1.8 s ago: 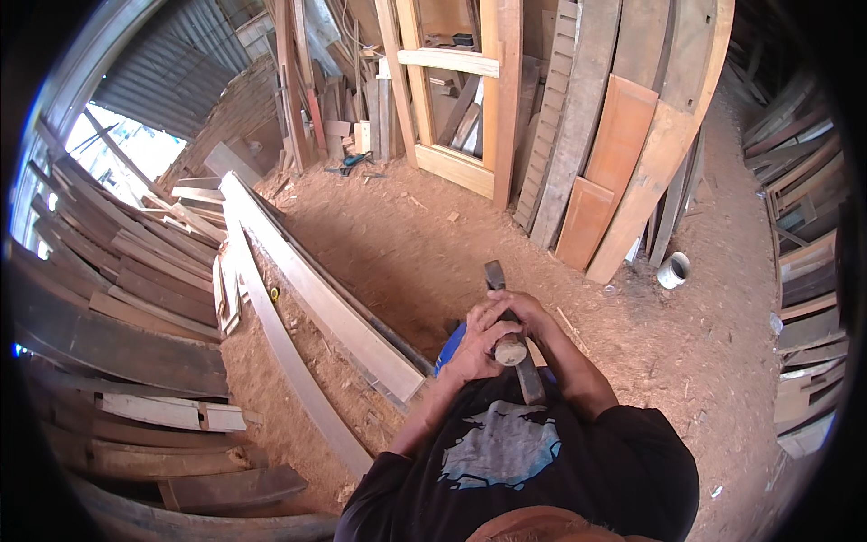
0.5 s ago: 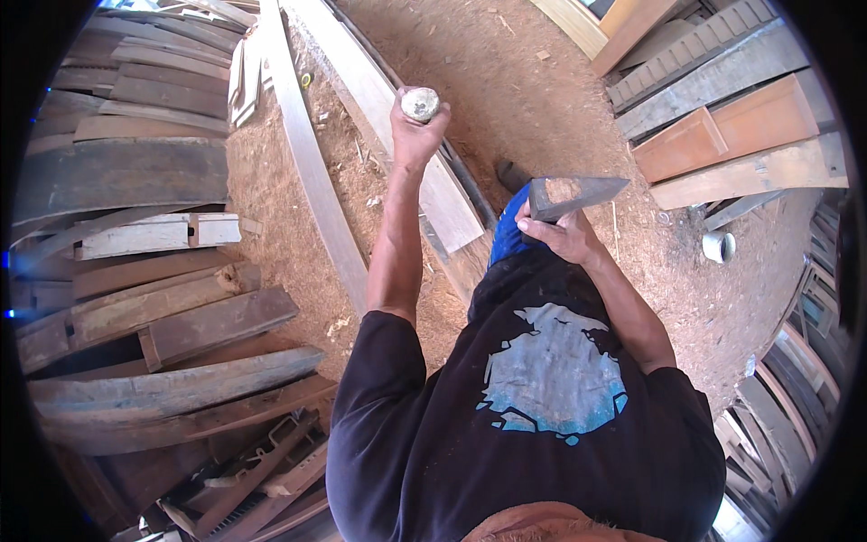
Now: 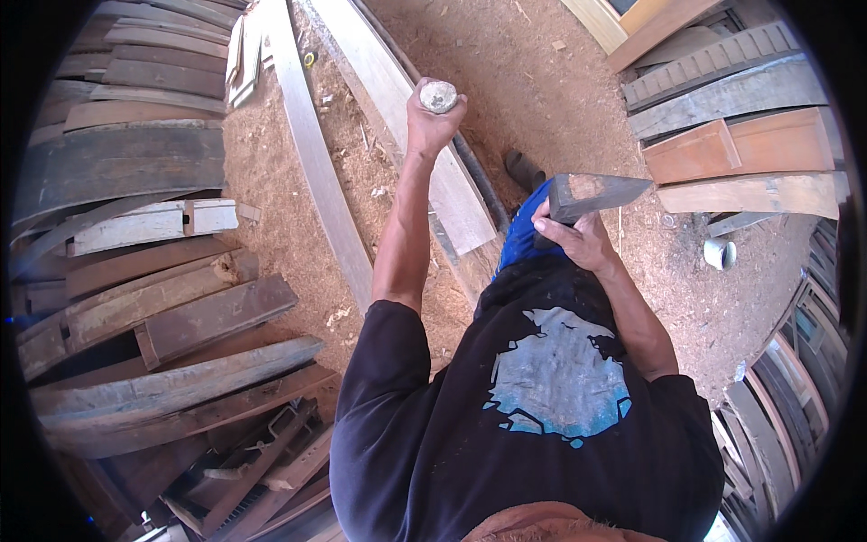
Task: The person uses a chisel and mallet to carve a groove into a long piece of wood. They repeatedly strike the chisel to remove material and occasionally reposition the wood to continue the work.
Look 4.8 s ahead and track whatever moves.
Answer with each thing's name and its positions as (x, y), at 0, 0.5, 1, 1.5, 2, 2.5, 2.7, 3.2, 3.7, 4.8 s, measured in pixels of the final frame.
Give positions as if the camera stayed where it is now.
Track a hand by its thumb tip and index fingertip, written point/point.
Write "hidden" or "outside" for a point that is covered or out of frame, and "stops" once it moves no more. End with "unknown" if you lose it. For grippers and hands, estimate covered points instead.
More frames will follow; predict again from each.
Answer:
wooden-handled chisel: (438, 98) (444, 108) (452, 116) (478, 158) (490, 181) (488, 195) (488, 196) (494, 197) (485, 225) (493, 194)
dark hatchet used as mallet: (572, 203) (636, 125) (507, 89) (682, 175) (717, 227) (746, 257) (741, 256) (744, 251) (539, 220) (704, 245)
left hand: (465, 97)/(450, 93) (471, 110)/(458, 105) (477, 117)/(464, 109) (506, 161)/(493, 158) (517, 185)/(504, 183) (514, 196)/(504, 193) (514, 197)/(504, 195) (520, 201)/(508, 197) (511, 222)/(506, 208) (519, 197)/(509, 188)
right hand: (540, 221)/(543, 221) (572, 131)/(576, 129) (505, 122)/(510, 108) (617, 175)/(630, 169) (664, 226)/(678, 224) (681, 242)/(699, 234) (673, 240)/(698, 228) (666, 234)/(689, 224) (549, 241)/(550, 218) (622, 235)/(635, 231)

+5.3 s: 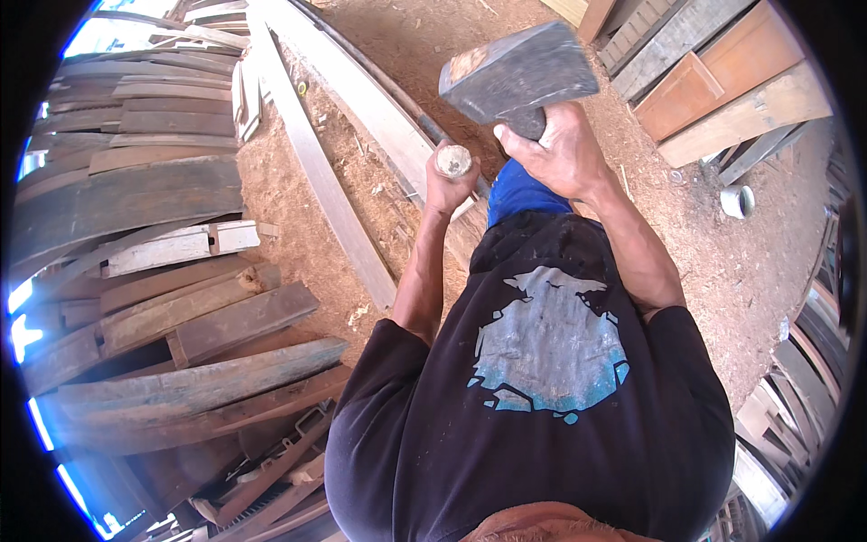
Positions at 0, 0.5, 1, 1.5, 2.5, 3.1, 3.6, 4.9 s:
wooden-handled chisel: (452, 161) (449, 145) (445, 130) (454, 142) (453, 178) (431, 127) (445, 139) (431, 129)
dark hatchet used as mallet: (522, 98) (493, 131) (593, 103) (600, 87) (480, 158) (541, 143) (551, 134) (569, 75)
left hand: (479, 160)/(466, 160) (497, 146)/(485, 126) (470, 128)/(457, 128) (476, 143)/(465, 140) (471, 165)/(464, 145) (457, 123)/(443, 123) (466, 140)/(453, 138) (456, 126)/(443, 124)
right hand: (500, 133)/(504, 107) (493, 165)/(490, 137) (545, 125)/(552, 117) (527, 95)/(537, 90) (494, 168)/(492, 145) (512, 163)/(517, 154) (515, 148)/(523, 141) (523, 95)/(533, 95)

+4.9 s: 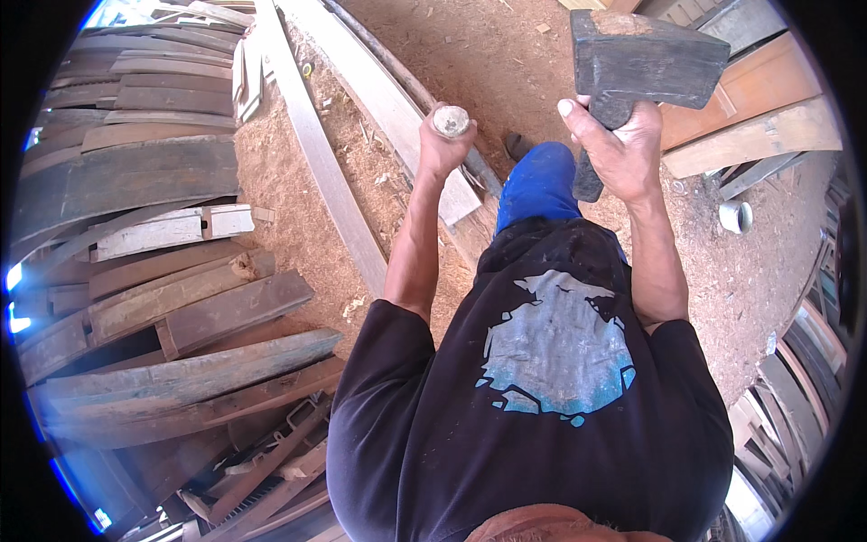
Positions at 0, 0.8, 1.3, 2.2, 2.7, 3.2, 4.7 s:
wooden-handled chisel: (450, 123) (438, 119) (443, 116) (449, 149) (373, 147) (429, 194) (457, 109)
dark hatchet used as mallet: (616, 92) (554, 86) (600, 85) (485, 135) (567, 94) (574, 93) (604, 62)
left hand: (475, 122)/(462, 120) (466, 115)/(451, 113) (467, 117)/(455, 110) (476, 138)/(468, 116) (403, 149)/(395, 144) (443, 203)/(439, 195) (477, 109)/(466, 100)
right hand: (567, 105)/(577, 106) (524, 114)/(525, 93) (556, 99)/(565, 109) (496, 144)/(503, 130) (536, 118)/(546, 114) (537, 117)/(548, 121) (524, 66)/(528, 65)

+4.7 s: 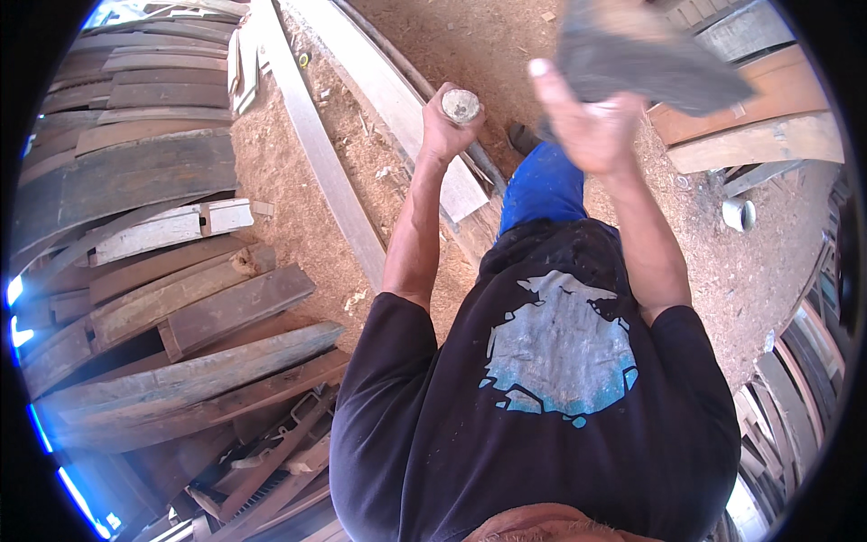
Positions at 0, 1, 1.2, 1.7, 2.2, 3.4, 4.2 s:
wooden-handled chisel: (461, 107) (439, 86) (440, 89) (452, 116) (455, 119) (448, 109) (411, 180)
dark hatchet used as mallet: (623, 75) (609, 76) (615, 76) (486, 99) (491, 96) (485, 94) (583, 78)
left hand: (482, 107)/(471, 97) (464, 85)/(452, 83) (465, 88)/(453, 86) (478, 104)/(464, 98) (477, 114)/(469, 98) (469, 99)/(462, 80) (425, 183)/(412, 176)
right hand: (537, 74)/(541, 72) (563, 87)/(572, 95) (569, 86)/(579, 95) (503, 104)/(509, 94) (509, 120)/(512, 96) (499, 101)/(503, 83) (544, 88)/(554, 95)

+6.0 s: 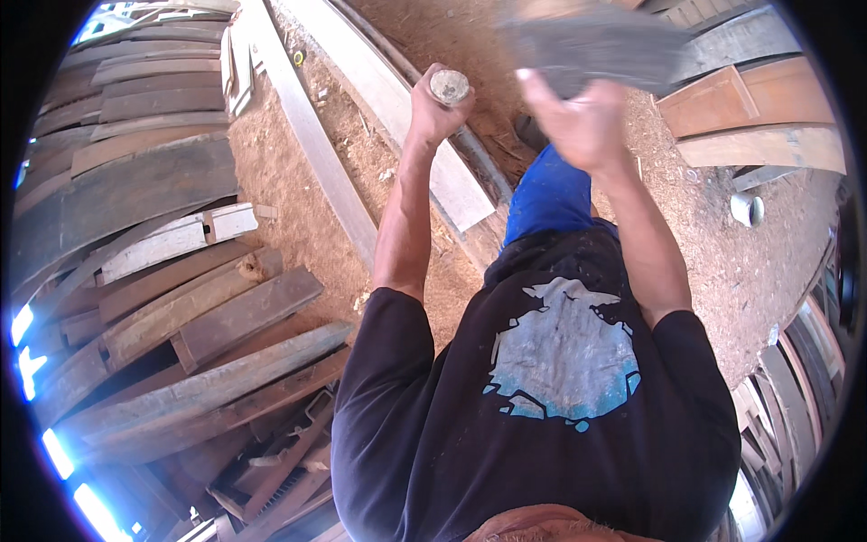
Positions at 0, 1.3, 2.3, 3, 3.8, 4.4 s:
wooden-handled chisel: (448, 88) (438, 69) (396, 75) (427, 79) (461, 94) (595, 162)
dark hatchet used as mallet: (583, 61) (516, 44) (501, 69) (534, 43) (549, 102) (609, 130)
long pale grooved plank: (390, 100) (390, 100) (390, 100) (390, 100) (390, 100) (373, 83)
left hand: (472, 87)/(460, 75) (463, 73)/(452, 60) (428, 64)/(412, 61) (456, 78)/(441, 72) (493, 81)/(470, 70) (469, 163)/(408, 161)
right hand: (525, 78)/(532, 71) (509, 80)/(515, 68) (493, 97)/(499, 74) (508, 66)/(515, 52) (528, 121)/(526, 120) (592, 132)/(588, 136)

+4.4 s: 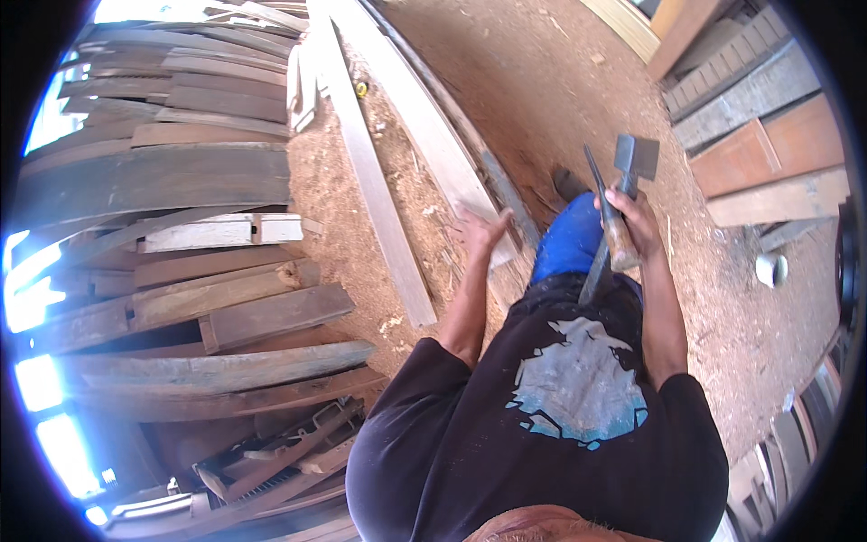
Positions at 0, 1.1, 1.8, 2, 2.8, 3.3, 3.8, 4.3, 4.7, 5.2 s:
wooden-handled chisel: (611, 220) (602, 224) (603, 221) (600, 223) (577, 224) (573, 229) (555, 240) (370, 133) (397, 130) (404, 133)
dark hatchet used as mallet: (626, 190) (617, 187) (616, 182) (614, 183) (584, 183) (578, 183) (547, 165) (486, 106) (440, 90) (446, 83)
long pale grooved plank: (427, 129) (429, 143) (394, 141) (396, 170) stops
left hand: (504, 213)/(450, 205) (486, 205)/(481, 208) (478, 217)/(450, 197) (467, 263)/(442, 239) (489, 213)/(459, 194) (468, 194)/(465, 188) (556, 253)/(561, 216) (396, 120)/(387, 123) (417, 119)/(407, 122) (424, 124)/(413, 121)
right hand: (609, 191)/(607, 195) (598, 194)/(597, 199) (598, 189)/(597, 196) (595, 191)/(594, 198) (566, 194)/(567, 202) (560, 193)/(560, 206) (537, 202)/(531, 198) (461, 136)/(472, 132) (420, 107)/(425, 103) (425, 101)/(427, 100)

